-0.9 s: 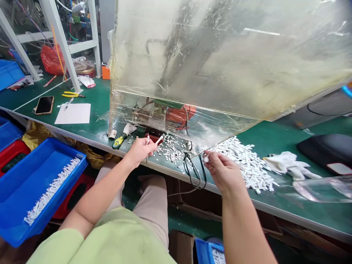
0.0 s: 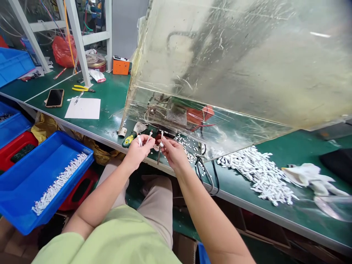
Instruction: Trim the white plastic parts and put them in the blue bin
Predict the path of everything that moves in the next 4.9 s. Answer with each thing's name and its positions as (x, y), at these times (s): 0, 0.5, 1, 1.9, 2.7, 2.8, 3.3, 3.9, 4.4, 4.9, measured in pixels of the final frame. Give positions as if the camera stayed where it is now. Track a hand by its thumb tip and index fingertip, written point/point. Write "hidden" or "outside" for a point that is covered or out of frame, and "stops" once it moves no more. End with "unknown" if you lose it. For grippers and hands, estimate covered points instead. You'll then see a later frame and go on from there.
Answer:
bunch of white plastic parts: (140, 141) (134, 142) (132, 141) (141, 125) (149, 135) (142, 136) (135, 141) (133, 140) (125, 136) (141, 138)
white plastic part: (162, 139) (159, 137) (161, 135) (165, 124) (161, 131) (152, 133) (145, 135) (142, 136) hidden hidden
white plastic part: hidden hidden hidden hidden (214, 155) (198, 149) (162, 138) (161, 136) stops
left hand: (158, 139)/(153, 143) (151, 139)/(146, 143) (147, 138)/(144, 142) (157, 126)/(153, 126) (165, 139)/(158, 142) (159, 139)/(154, 139) (152, 140)/(147, 142) (150, 140)/(145, 143) (141, 134)/(138, 137) (155, 136)/(154, 139)
right hand: (162, 138)/(159, 142) (158, 134)/(158, 139) (161, 135)/(159, 141) (247, 144)/(242, 141) (220, 154)/(213, 153) (197, 151)/(191, 152) (160, 136)/(160, 140) (160, 134)/(160, 138) (206, 152)/(208, 155) (237, 162)/(239, 163)

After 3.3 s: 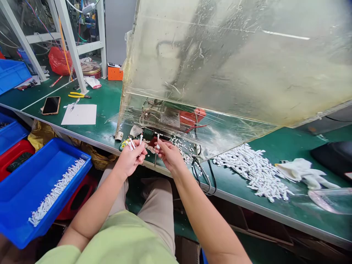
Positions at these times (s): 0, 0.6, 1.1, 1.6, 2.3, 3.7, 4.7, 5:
bunch of white plastic parts: (131, 145) (129, 145) (121, 141) (137, 142) (146, 141) (128, 143) (150, 141) (155, 138)
white plastic part: hidden hidden hidden hidden (200, 164) (163, 142) stops
left hand: (147, 144)/(143, 146) (146, 144)/(141, 147) (137, 138)/(135, 142) (151, 140)/(151, 143) (160, 143)/(156, 149) (145, 144)/(139, 147) (161, 141)/(160, 146) (167, 144)/(164, 148)
right hand: (156, 139)/(156, 144) (156, 138)/(156, 141) (202, 154)/(204, 156) (233, 162)/(235, 162) (203, 157)/(200, 161) (170, 146)/(169, 151) (252, 150)/(263, 151) (245, 151)/(255, 154)

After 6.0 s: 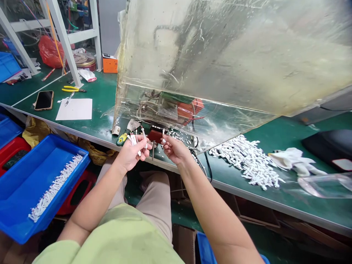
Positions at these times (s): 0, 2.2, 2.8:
bunch of white plastic parts: (134, 140) (140, 145) (132, 145)
white plastic part: (163, 136) (149, 141) hidden
white plastic part: hidden (192, 162) (153, 138)
left hand: (150, 139)/(146, 142) (157, 149)/(155, 148) (144, 141)/(146, 149)
right hand: (161, 135)/(163, 138) (187, 158)/(187, 158) (152, 138)/(153, 141)

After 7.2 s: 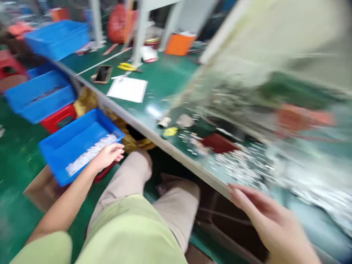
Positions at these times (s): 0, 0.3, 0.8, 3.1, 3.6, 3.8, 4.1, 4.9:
scraper with yellow-green handle: (176, 128) (176, 128) (176, 128) (176, 128) (176, 128) (176, 128) (176, 128) (186, 118)
left hand: (124, 151)/(125, 149) (169, 169)/(166, 168) (193, 172)/(184, 169) unknown

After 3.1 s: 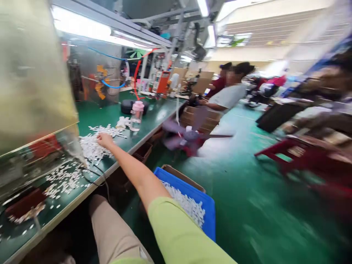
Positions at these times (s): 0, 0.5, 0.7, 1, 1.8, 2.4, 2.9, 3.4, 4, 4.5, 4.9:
scraper with yellow-green handle: outside outside outside outside outside outside (8, 237) outside outside stops
white plastic part: hidden hidden hidden hidden (110, 181) (121, 178) (112, 178) (88, 206) (55, 243) (41, 251) (40, 217)
right hand: (96, 141)/(96, 140) (101, 138)/(96, 136) (97, 137)/(94, 136) (98, 152)/(97, 151) (104, 177)/(106, 170) (115, 175)/(117, 166) (107, 181)/(109, 168) (85, 208)/(89, 203) (50, 244)/(57, 236) (43, 258)/(51, 257) (33, 222)/(43, 225)

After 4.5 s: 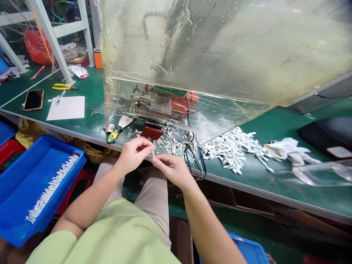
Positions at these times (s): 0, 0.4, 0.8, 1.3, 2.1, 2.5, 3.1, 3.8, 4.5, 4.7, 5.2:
white plastic part: (153, 154) (157, 135) (154, 133) (153, 131) (152, 126) (152, 126) (160, 134) (145, 135) (131, 143) (128, 145) (127, 146)
white plastic part: hidden hidden hidden hidden hidden hidden hidden (157, 138) (155, 132) (150, 131) (150, 133)
left hand: (153, 148)/(153, 149) (144, 148)/(145, 147) (138, 148)/(139, 147) (137, 149)/(135, 148) (136, 139)/(132, 136) (151, 135)/(146, 134) (164, 141)/(161, 140) (152, 131)/(147, 132) (137, 140)/(137, 139) (134, 142)/(134, 141) (132, 143)/(133, 142)
right hand: (152, 159)/(150, 162) (156, 134)/(153, 140) (152, 130)/(151, 135) (154, 128)/(150, 136) (228, 141)/(227, 141) (248, 132)/(251, 133) (204, 143)/(201, 146) (158, 144)/(155, 144) (154, 130)/(151, 137) (148, 128)/(147, 134) (148, 127)/(147, 131)

